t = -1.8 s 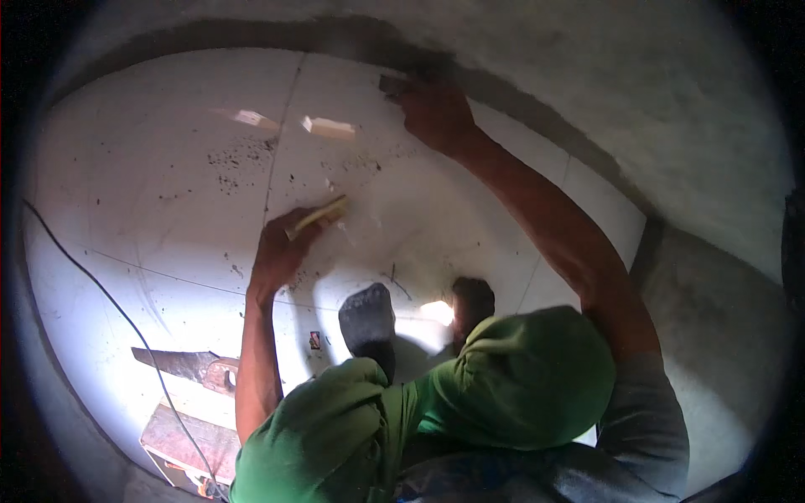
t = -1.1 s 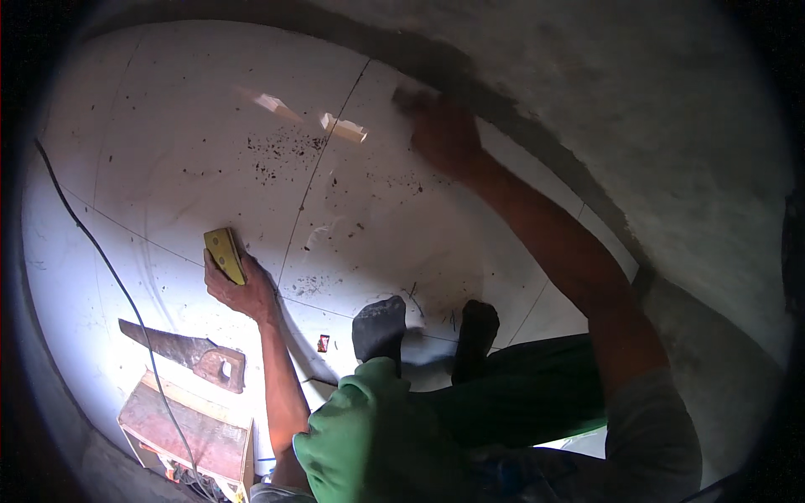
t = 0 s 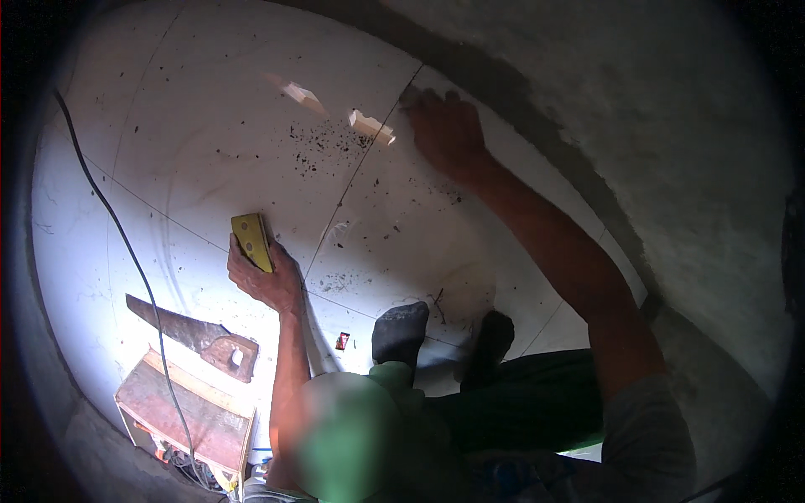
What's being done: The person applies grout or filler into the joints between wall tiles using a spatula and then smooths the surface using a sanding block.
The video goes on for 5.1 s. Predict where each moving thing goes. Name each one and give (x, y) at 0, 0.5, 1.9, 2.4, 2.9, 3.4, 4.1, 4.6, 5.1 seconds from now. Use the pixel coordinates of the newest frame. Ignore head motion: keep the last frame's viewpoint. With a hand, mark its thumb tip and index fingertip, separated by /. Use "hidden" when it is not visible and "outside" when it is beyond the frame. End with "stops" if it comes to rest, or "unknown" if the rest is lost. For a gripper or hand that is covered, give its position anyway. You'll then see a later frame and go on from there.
flat metal spatula: (411, 97) (420, 81) (386, 63) (383, 105) (440, 99) (441, 110) (419, 98) (428, 96) (429, 92)
right hand: (423, 124)/(416, 112) (426, 110)/(428, 105) (392, 91)/(382, 74) (408, 103)/(394, 76) (450, 120)/(443, 102) (435, 107)/(444, 94) (433, 85)/(462, 74) (424, 93)/(438, 83) (435, 74)/(444, 69)

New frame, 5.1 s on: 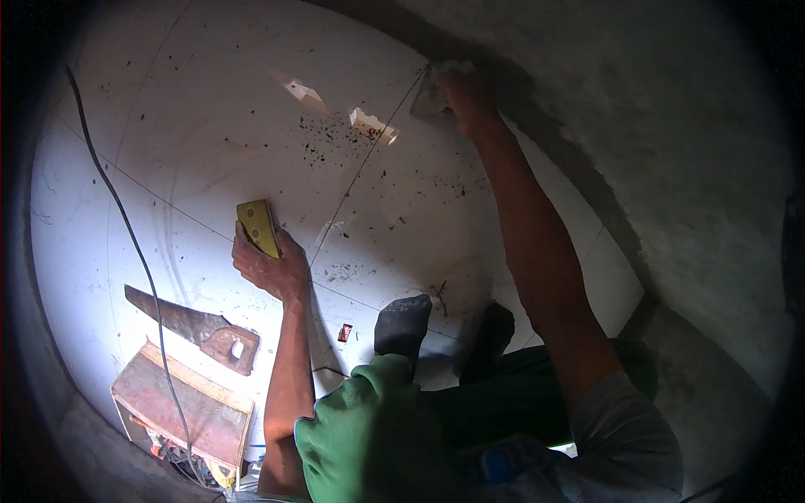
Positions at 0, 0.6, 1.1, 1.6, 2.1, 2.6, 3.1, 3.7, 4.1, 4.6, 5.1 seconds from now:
flat metal spatula: (434, 89) (424, 136) (434, 98) (426, 94) (434, 117) (443, 81) (440, 73) (457, 89) (471, 105) (465, 103) (467, 100)
right hand: (440, 72)/(449, 67) (427, 125)/(435, 120) (443, 81)/(452, 77) (433, 84)/(444, 76) (446, 103)/(450, 102) (450, 113)/(446, 103) (447, 106)/(443, 95) (463, 116)/(461, 104) (475, 124)/(472, 108) stops

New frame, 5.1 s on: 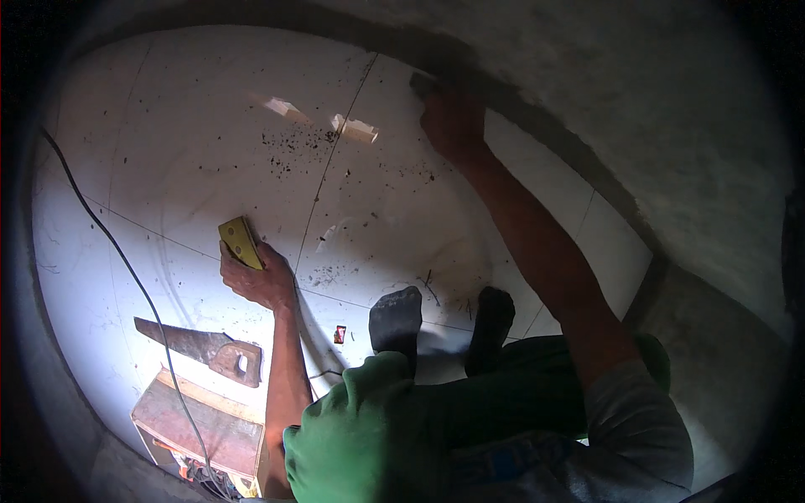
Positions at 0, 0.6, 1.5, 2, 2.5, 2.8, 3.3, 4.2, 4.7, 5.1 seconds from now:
flat metal spatula: (423, 86) (451, 98) (491, 126) (501, 128) (510, 126) (516, 134) (526, 135) (520, 144) (529, 139) (524, 134)
right hand: (431, 109)/(424, 93) (463, 125)/(452, 108) (499, 141)/(497, 124) (510, 147)/(500, 126) (519, 159)/(510, 138) (522, 159)/(515, 137) (530, 165)/(525, 142) (528, 164)/(522, 143) (530, 157)/(525, 133) (527, 156)/(522, 139)

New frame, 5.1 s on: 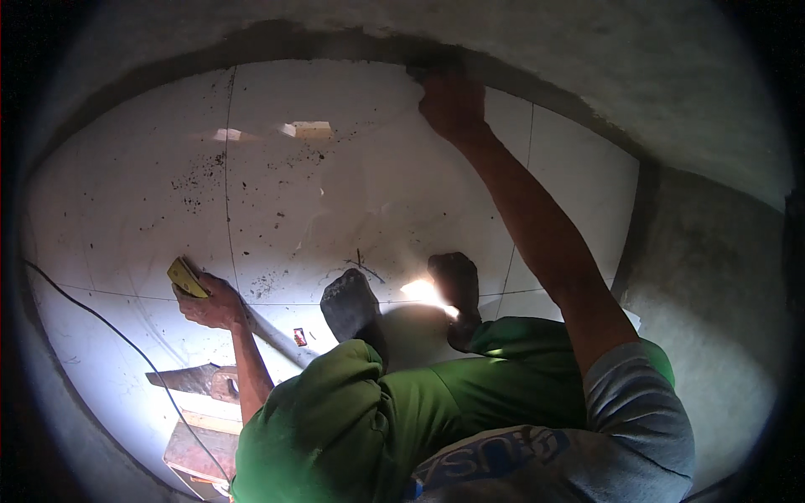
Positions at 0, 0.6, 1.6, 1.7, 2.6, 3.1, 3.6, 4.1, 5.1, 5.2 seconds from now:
flat metal spatula: (419, 73) (461, 90) (480, 95) (487, 88) (462, 93) (485, 94) (447, 71) (361, 55) (337, 63) (335, 78)
right hand: (430, 94)/(420, 79) (476, 111)/(463, 91) (494, 116)/(492, 100) (494, 118)/(493, 103) (479, 111)/(468, 90) (496, 118)/(498, 105) (448, 86)/(446, 71) (387, 70)/(387, 63) (359, 79)/(355, 73) (365, 85)/(361, 80)

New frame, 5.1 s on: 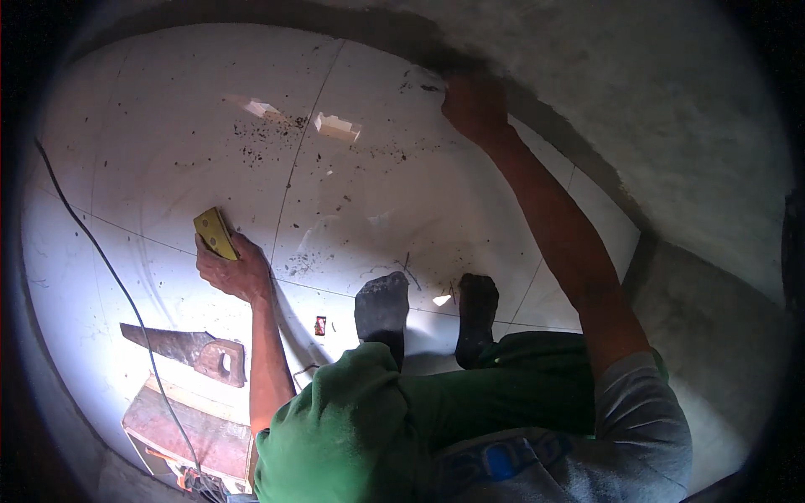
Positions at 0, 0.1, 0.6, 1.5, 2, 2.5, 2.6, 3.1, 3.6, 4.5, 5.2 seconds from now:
yellow-backed scrub brush: (215, 235) (215, 234) (215, 233) (214, 233) (213, 232) (207, 231) (207, 231) (209, 238) (331, 322) (414, 198) (402, 204)
flat metal spatula: (435, 77) (429, 89) (424, 66) (470, 94) (540, 177) (450, 159) (444, 161) (569, 150) (554, 154) (598, 192) (549, 151)
left hand: (233, 238)/(198, 235) (234, 238)/(199, 235) (231, 237)/(198, 235) (230, 237)/(197, 237) (227, 230)/(195, 235) (218, 229)/(186, 234) (219, 229)/(186, 233) (223, 237)/(197, 232) (300, 316)/(319, 307) (409, 206)/(396, 191) (398, 210)/(381, 201)
right hand: (450, 99)/(447, 92) (454, 107)/(450, 100) (433, 97)/(432, 88) (474, 122)/(459, 96) (540, 178)/(537, 178) (466, 167)/(468, 149) (463, 182)/(458, 156) (577, 171)/(577, 164) (566, 169)/(566, 162) (588, 202)/(590, 199) (528, 168)/(532, 166)

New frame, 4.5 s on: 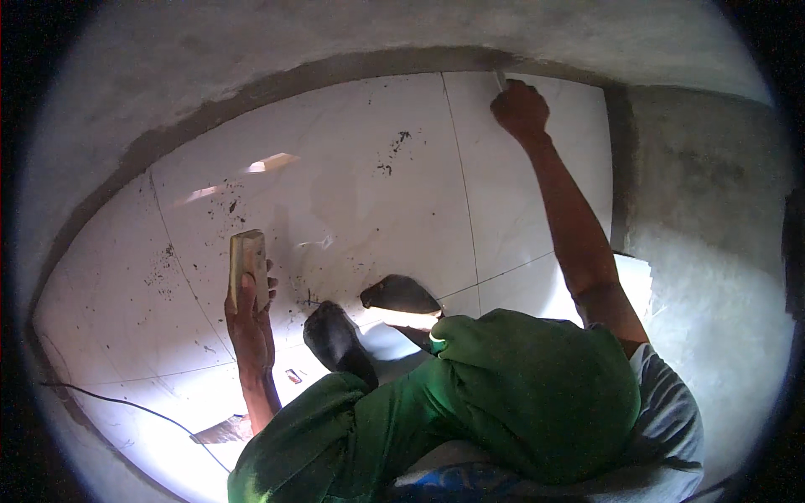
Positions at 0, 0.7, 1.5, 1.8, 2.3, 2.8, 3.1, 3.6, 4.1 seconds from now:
yellow-backed scrub brush: (248, 267) (259, 265) (246, 263) (184, 333) (245, 434) (286, 463) (245, 420) (242, 380) (242, 380)
flat metal spatula: (501, 80) (397, 83) (389, 136) (408, 119) (242, 146) (328, 194) (279, 292) (262, 211) (265, 198)
left hand: (244, 279)/(251, 256) (255, 276)/(258, 263) (241, 274)/(244, 258) (187, 339)/(189, 315) (251, 438)/(248, 413) (289, 468)/(281, 444) (249, 419)/(243, 418) (258, 413)/(262, 435) (272, 445)/(270, 432)
right hand: (493, 100)/(497, 94) (385, 119)/(391, 112) (395, 171)/(399, 161) (393, 148)/(403, 138) (232, 159)/(239, 153) (317, 194)/(319, 175) (280, 287)/(284, 264) (258, 205)/(265, 192) (261, 195)/(264, 180)

